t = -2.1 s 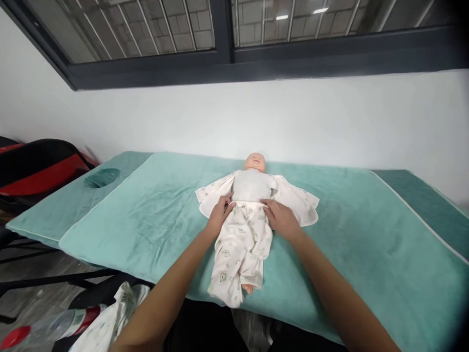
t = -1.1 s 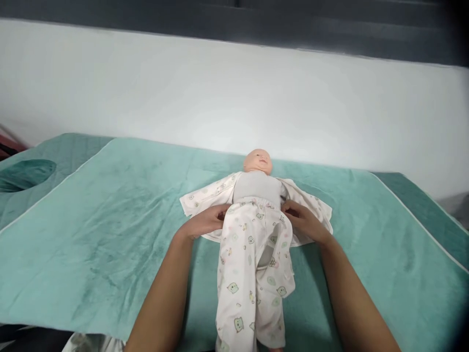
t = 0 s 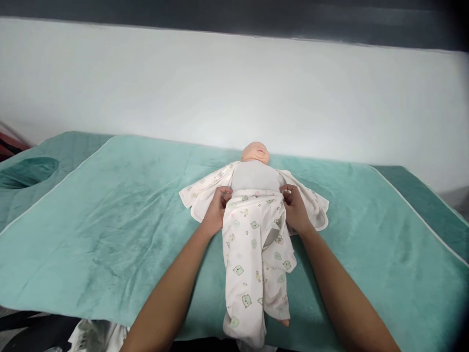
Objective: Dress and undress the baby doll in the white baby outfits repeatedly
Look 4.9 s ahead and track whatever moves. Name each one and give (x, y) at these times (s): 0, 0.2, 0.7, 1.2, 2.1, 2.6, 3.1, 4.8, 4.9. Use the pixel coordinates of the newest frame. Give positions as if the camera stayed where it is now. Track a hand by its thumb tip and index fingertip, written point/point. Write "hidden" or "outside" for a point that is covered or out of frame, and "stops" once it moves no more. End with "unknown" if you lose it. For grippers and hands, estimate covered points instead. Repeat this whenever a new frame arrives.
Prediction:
white patterned baby pants: (255, 257) (255, 256) (255, 262) (255, 258) (255, 246) (256, 240) (250, 243) (253, 247) (252, 248)
left hand: (240, 206)/(231, 194) (236, 203)/(231, 194) (234, 199)/(235, 197) (238, 186)/(234, 187) (228, 206)/(234, 206) (237, 198)/(236, 192) (232, 191)/(230, 186) unknown
right hand: (276, 199)/(281, 190) (278, 199)/(281, 190) (280, 199)/(278, 196) (272, 190)/(271, 191) (276, 198)/(273, 199) (273, 193)/(275, 193) (271, 192)/(267, 190) (270, 201)/(263, 198) (270, 202)/(264, 201)

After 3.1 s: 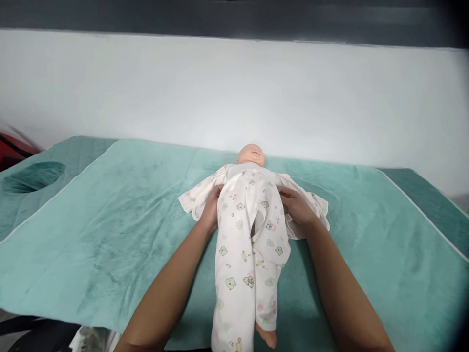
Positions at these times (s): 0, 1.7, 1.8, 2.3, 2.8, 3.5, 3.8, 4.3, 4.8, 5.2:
right hand: (272, 196)/(269, 194) (271, 206)/(265, 203) (272, 208)/(266, 206) (268, 206)/(264, 201) (269, 199)/(265, 200) (272, 188)/(270, 185) (271, 178)/(274, 178) (275, 282)/(278, 290) (284, 345)/(279, 351) outside

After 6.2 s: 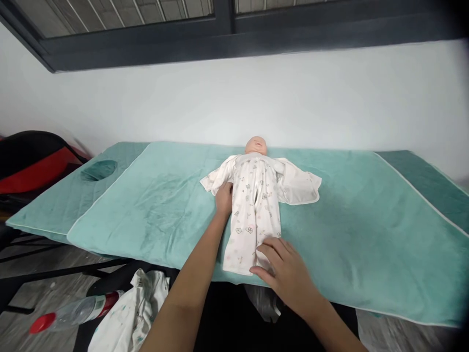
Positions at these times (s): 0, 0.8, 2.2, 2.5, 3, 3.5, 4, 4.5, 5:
white patterned baby pants: (254, 211) (258, 244) stops
white patterned baby shirt: (281, 178) (281, 178) (276, 177) (276, 178) (275, 180) (275, 182) (278, 184) (276, 185) (255, 186)
right hand: (253, 269)/(253, 259) (270, 227)/(268, 227) (271, 195)/(267, 195) (271, 197)/(266, 196) (267, 206)/(260, 206) (274, 214)/(267, 215) (292, 218)/(285, 216) (303, 196)/(308, 199) (261, 178)/(259, 185)

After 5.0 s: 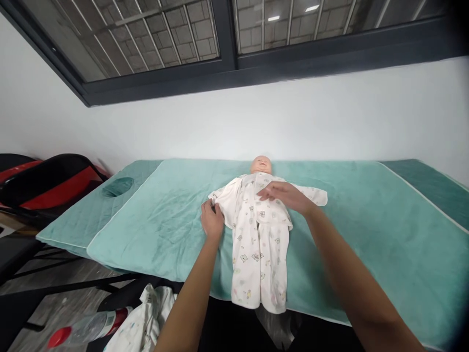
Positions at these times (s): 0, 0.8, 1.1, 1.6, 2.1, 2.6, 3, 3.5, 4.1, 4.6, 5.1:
left hand: (217, 205)/(212, 200) (215, 199)/(215, 198) (254, 204)/(255, 202) (259, 187)/(256, 179) (244, 184)/(246, 183) (267, 178)/(266, 181) (255, 229)/(257, 220) (254, 233)/(252, 239) (212, 193)/(214, 194) (203, 190)/(200, 187) (197, 193)/(197, 190)
right hand: (265, 192)/(263, 199) (292, 184)/(289, 190) (288, 186)/(286, 192) (286, 186)/(284, 193) (284, 189)/(283, 194) (283, 189)/(283, 194) (284, 191)/(282, 194) (277, 195)/(278, 196) (303, 197)/(306, 199) (319, 190)/(324, 192) (307, 202)/(308, 203)

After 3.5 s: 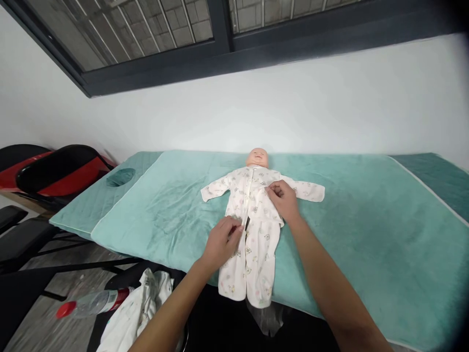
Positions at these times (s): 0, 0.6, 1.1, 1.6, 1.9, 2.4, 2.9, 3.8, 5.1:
left hand: (241, 228)/(240, 233) (207, 185)/(209, 186) (198, 182)/(195, 179) (192, 185)/(191, 182) (197, 184)/(197, 182) (197, 184)/(198, 182) (195, 186)/(197, 182) (233, 170)/(237, 169) (252, 164)/(253, 164)
right hand: (268, 190)/(270, 191) (299, 192)/(302, 194) (317, 186)/(322, 188) (301, 198)/(303, 199) (253, 302)/(260, 289) (267, 322)/(257, 319) (227, 309)/(224, 299) (230, 233)/(226, 236) (257, 163)/(257, 165)

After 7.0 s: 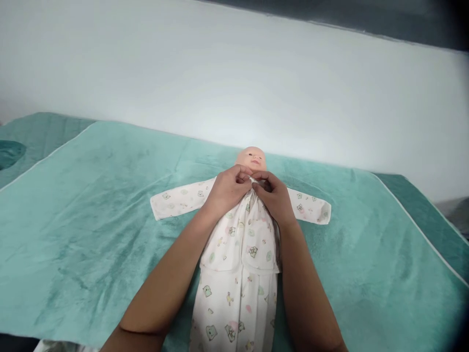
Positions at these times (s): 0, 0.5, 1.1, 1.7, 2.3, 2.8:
left hand: (249, 184)/(253, 176) (249, 182)/(251, 172) (249, 179)/(250, 171) (247, 189)/(250, 190) (247, 196)/(247, 201) (256, 194)/(257, 197)
right hand: (256, 185)/(253, 178) (257, 184)/(253, 176) (254, 184)/(252, 176) (252, 194)/(264, 203) (258, 199)/(259, 203) (260, 190)/(260, 198)

